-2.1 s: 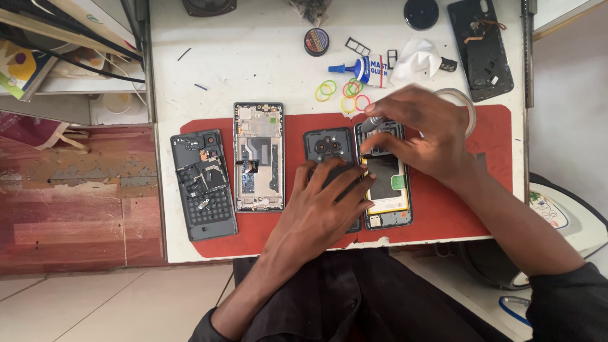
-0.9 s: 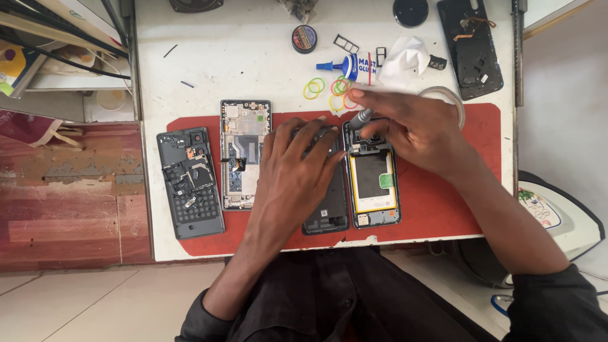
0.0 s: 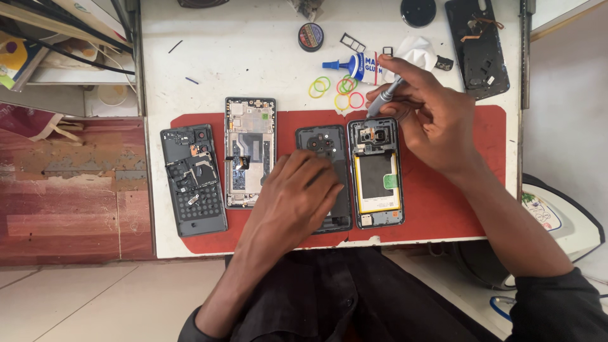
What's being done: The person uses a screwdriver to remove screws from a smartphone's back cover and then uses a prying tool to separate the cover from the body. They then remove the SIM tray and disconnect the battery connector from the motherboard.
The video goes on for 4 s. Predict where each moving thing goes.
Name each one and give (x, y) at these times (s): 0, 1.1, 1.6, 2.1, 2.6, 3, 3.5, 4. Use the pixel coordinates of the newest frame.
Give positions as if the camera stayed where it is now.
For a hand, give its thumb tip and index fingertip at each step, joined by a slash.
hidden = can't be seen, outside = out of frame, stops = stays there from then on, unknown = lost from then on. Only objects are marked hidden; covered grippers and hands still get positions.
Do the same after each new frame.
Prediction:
silver precision screwdriver: (384, 98) (370, 116) (367, 121) (373, 110) (367, 117) (377, 117) (422, 96) (424, 96)
left hand: (340, 188)/(332, 180) (329, 202)/(322, 191) (341, 187)/(340, 171) (356, 181)/(348, 146) (353, 176)/(351, 160) (346, 151)/(335, 131) (334, 179)/(318, 177) (337, 189)/(318, 183)
right hand: (389, 101)/(386, 56) (393, 114)/(367, 96) (374, 115)/(361, 102) (404, 94)/(370, 80) (400, 100)/(366, 87) (384, 119)/(394, 72) (439, 107)/(440, 57) (442, 102)/(442, 59)

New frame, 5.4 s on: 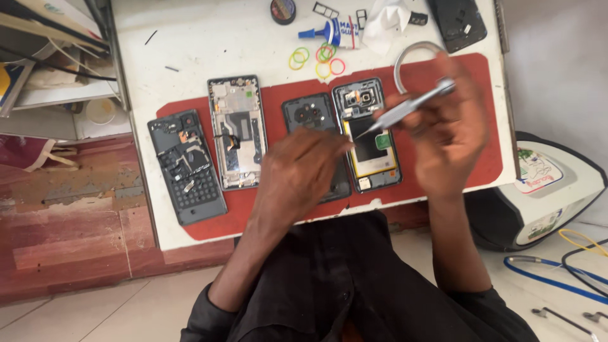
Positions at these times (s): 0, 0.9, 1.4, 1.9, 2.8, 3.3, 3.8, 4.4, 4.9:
silver precision screwdriver: (407, 108) (419, 161) (423, 172) (421, 189) (419, 206) (418, 209) (391, 218) (428, 201) (421, 205)
opened light-blue smartphone with yellow-edged battery: (367, 136) (353, 138) (354, 136) (356, 144) (361, 158) (363, 163) (363, 169) (365, 177) (365, 177)
left hand: (345, 150)/(344, 143) (366, 227)/(363, 195) (359, 214)/(352, 192) (361, 223)/(351, 200) (361, 229)/(352, 205) (358, 224)/(354, 210) (360, 225)/(356, 217) (328, 214)/(308, 206) (334, 213)/(324, 206)
right hand: (408, 117)/(438, 70) (418, 170)/(438, 124) (419, 175)/(452, 139) (416, 190)/(443, 163) (442, 194)/(436, 189) (454, 200)/(436, 193) (387, 226)/(430, 200) (421, 199)/(449, 184) (425, 204)/(434, 186)

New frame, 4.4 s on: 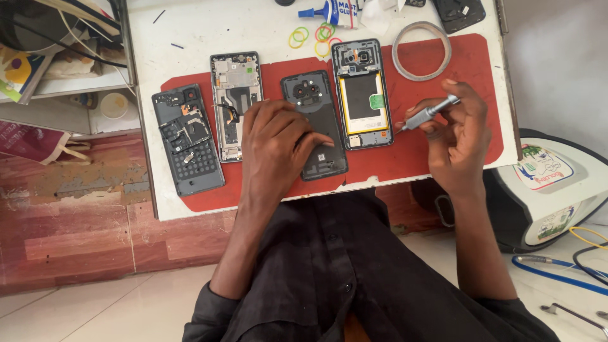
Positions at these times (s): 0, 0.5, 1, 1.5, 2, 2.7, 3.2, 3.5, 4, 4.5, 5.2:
silver precision screwdriver: (428, 113) (422, 118) (414, 128) (413, 126) (411, 128) (399, 120) (386, 124) (379, 127) (384, 127) (392, 123) (405, 116)
left hand: (327, 139)/(307, 132) (333, 135)/(323, 129) (374, 164)/(368, 147) (371, 160)/(366, 145) (373, 157)/(368, 143) (314, 135)/(309, 127) (315, 134)/(308, 127) (325, 139)/(320, 129) (343, 154)/(341, 142) (345, 149)/(338, 137) (353, 149)/(347, 141)
right hand: (422, 115)/(448, 87) (427, 120)/(433, 90) (436, 121)/(426, 101) (429, 126)/(429, 101) (408, 132)/(445, 98) (394, 122)/(420, 91) (389, 122)/(387, 102) (365, 139)/(381, 113) (413, 116)/(388, 101) (390, 127)/(406, 94) (401, 120)/(433, 88)

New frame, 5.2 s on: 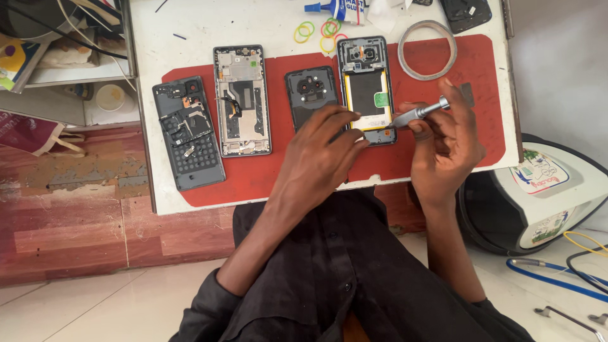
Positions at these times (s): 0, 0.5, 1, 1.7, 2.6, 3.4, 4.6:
silver precision screwdriver: (416, 113) (411, 107) (391, 113) (371, 122) (380, 113) (384, 115) (359, 123)
left hand: (362, 145)/(356, 136) (347, 128)/(343, 120) (327, 126)/(314, 126) (326, 128)/(308, 133) (322, 127)/(310, 128) (333, 135)/(325, 128) (321, 131)/(310, 126)
right hand: (412, 116)/(445, 85) (406, 115)/(439, 82) (389, 116)/(408, 80) (390, 117)/(365, 102) (381, 109)/(384, 85) (399, 123)/(399, 86) (344, 131)/(360, 109)

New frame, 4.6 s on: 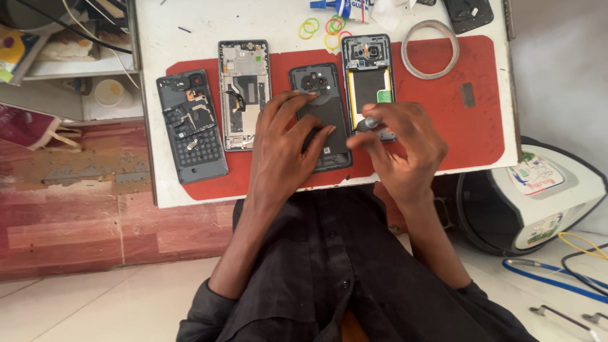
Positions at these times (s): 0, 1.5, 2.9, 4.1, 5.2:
silver precision screwdriver: (369, 123) (419, 103) (421, 112) stops
opened light-blue smartphone with yellow-edged battery: (369, 88) (369, 88) (405, 91) (359, 135) (358, 171)
small dark flat prying blade: (467, 95) hidden hidden (467, 96) (453, 93)
left hand: (328, 131)/(317, 125) (342, 135)/(332, 126) (380, 150)/(353, 63) (377, 154)/(350, 112) (362, 171)/(337, 158)
right hand: (353, 131)/(370, 109) (414, 103)/(457, 68) (414, 86)/(458, 16) (470, 111)/(480, 103) (452, 98)/(467, 96)

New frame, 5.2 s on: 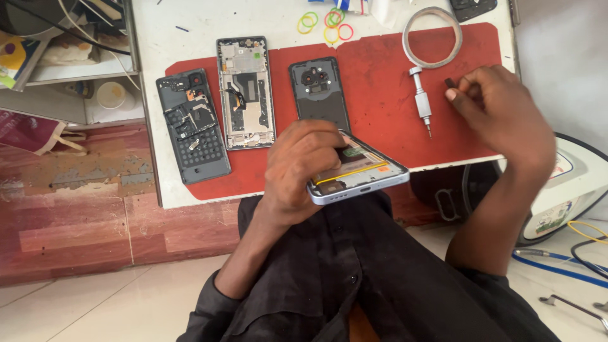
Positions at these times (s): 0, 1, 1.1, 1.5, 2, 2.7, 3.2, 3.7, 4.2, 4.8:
opened light-blue smartphone with yellow-edged battery: (353, 167) (333, 166) (333, 164) (330, 163) (340, 170) (344, 182) (350, 195) (344, 190) (316, 159) (295, 145)
small dark flat prying blade: (451, 85) (384, 155) (377, 152) (377, 154) (380, 164) (390, 175) (406, 199) (428, 152) (358, 130) (322, 119)
left hand: (358, 167)/(332, 155) (313, 165)/(316, 149) (309, 164)/(316, 147) (305, 169)/(315, 146) (307, 173)/(322, 162) (316, 182)/(330, 174) (344, 195)/(344, 185) (338, 187)/(334, 178) (299, 174)/(310, 133) (299, 176)/(283, 123)
right hand: (450, 91)/(465, 88) (395, 147)/(405, 126) (391, 147)/(403, 130) (394, 149)/(404, 131) (398, 172)/(401, 154) (398, 170)/(404, 157) (420, 193)/(415, 181) (443, 149)/(439, 139) (359, 153)/(356, 141) (330, 139)/(326, 126)

